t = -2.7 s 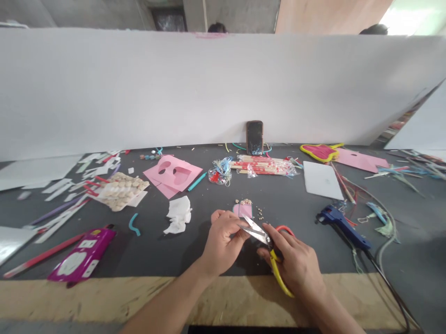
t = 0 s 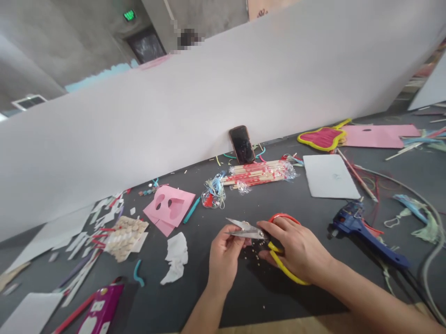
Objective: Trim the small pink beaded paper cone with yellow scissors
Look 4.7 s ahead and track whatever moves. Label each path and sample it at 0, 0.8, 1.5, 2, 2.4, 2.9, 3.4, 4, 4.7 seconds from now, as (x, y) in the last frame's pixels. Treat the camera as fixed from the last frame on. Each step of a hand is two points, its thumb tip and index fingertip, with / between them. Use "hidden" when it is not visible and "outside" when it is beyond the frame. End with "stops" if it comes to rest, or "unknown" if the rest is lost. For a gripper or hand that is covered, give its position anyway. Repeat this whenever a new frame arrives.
left hand: (244, 231)/(246, 233) (242, 241)/(243, 241) (242, 239)/(245, 243) (242, 239)/(247, 244) (241, 238)/(242, 237) (243, 239)/(247, 245) (243, 237)/(248, 243) (242, 238)/(248, 244) (242, 239)/(245, 240)
right hand: (264, 248)/(258, 225) (257, 260)/(259, 241) (256, 268)/(258, 233) (258, 259)/(259, 239) (258, 255)/(260, 236) (256, 263)/(257, 233) (259, 252)/(260, 237) (255, 268)/(256, 229) (258, 257)/(256, 227)

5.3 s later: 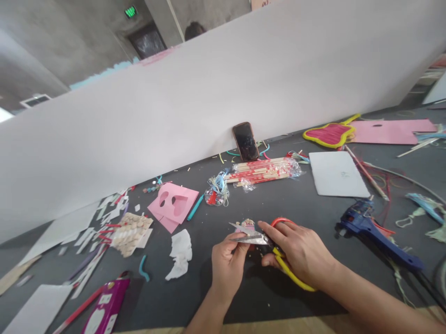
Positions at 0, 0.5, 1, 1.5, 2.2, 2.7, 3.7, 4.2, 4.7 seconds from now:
right hand: (263, 259)/(261, 225) (263, 255)/(260, 230) (261, 276)/(259, 226) (263, 255)/(266, 238) (264, 253)/(265, 240) (261, 266)/(263, 230) (264, 248)/(266, 238) (261, 277)/(261, 233) (264, 251)/(272, 248)

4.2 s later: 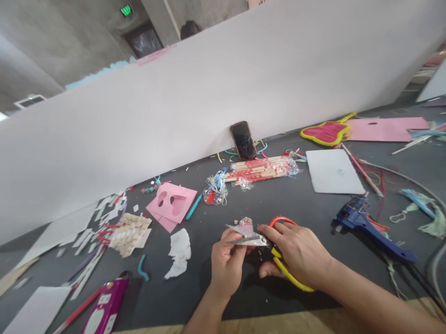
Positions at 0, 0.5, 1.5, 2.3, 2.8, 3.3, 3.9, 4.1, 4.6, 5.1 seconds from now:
yellow and red scissors: (270, 245) (272, 247) (272, 247) (271, 244) (272, 247) (278, 224) (280, 203) stops
light blue ribbon bundle: (217, 183) (217, 183) (217, 183) (217, 183) (217, 183) (217, 183) (219, 178) (221, 173) (205, 175) (202, 185)
left hand: (247, 238)/(255, 249) (247, 235)/(255, 248) (247, 236)/(256, 250) (247, 235)/(254, 246) (247, 236)/(255, 250) (235, 225)/(239, 229) (212, 174)/(214, 177) (221, 176)/(217, 176) (200, 176)/(199, 176) (197, 181)/(199, 177)
right hand: (258, 273)/(260, 231) (262, 248)/(270, 245) (264, 247)/(270, 247) (258, 268)/(260, 231) (262, 250)/(268, 244) (275, 226)/(273, 208) (284, 210)/(280, 197) (282, 210)/(281, 202) (271, 234)/(264, 223) (272, 234)/(264, 228)

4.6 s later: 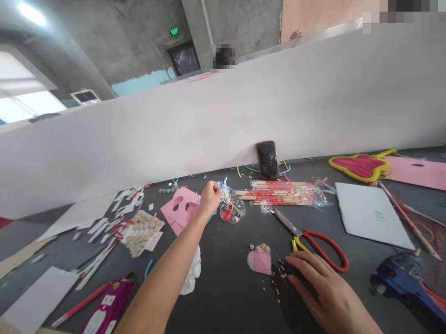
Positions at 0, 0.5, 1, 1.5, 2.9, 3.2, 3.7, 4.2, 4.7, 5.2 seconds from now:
blue glue gun: (411, 286) (411, 286) (411, 286) (411, 286) (411, 286) (411, 286) (411, 286) (435, 302) outside outside
light blue ribbon bundle: (224, 190) (220, 199) hidden hidden (212, 206) stops
left hand: (218, 190)/(218, 189) (214, 193)/(217, 190) (235, 191)/(234, 186) (237, 193)/(236, 190) (274, 264)/(277, 270) (271, 270)/(266, 274) (245, 292)/(243, 296) (225, 331)/(230, 322) outside/(236, 329) outside/(239, 325)
right hand: (294, 276)/(286, 259) (296, 275)/(286, 265) (295, 278)/(285, 269) (293, 277)/(283, 269) (315, 265)/(304, 260) (314, 265)/(302, 259) outside outside outside unknown

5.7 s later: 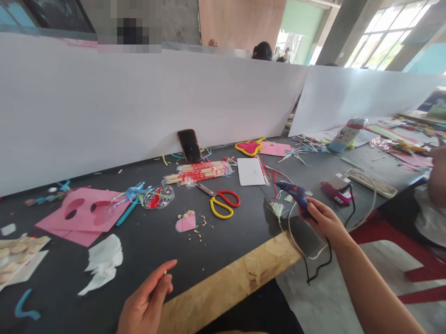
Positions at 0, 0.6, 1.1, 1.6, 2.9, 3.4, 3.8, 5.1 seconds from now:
blue glue gun: (297, 194) (284, 203) (297, 187) hidden (330, 202) (328, 194) (328, 205) (304, 202)
pale green tassel: (277, 210) (277, 210) (277, 210) (277, 210) (275, 189) hidden hidden (264, 188)
blue and green ribbon scraps: (287, 190) (287, 190) (287, 190) (287, 190) (287, 190) (282, 178) (272, 169) (262, 170)
tiny wooden stick piece: (166, 273) (167, 270) (170, 268) (175, 268) hidden hidden hidden (170, 214)
left hand: (171, 275)/(173, 264) (172, 272)/(176, 262) (174, 271)/(178, 262) (179, 271)/(182, 263) (276, 206)/(276, 208) (287, 198)/(285, 199) (278, 187)/(277, 189) (173, 217)/(178, 221)
right hand: (308, 203)/(298, 199) (290, 211)/(289, 201) (305, 200)/(299, 197) unknown

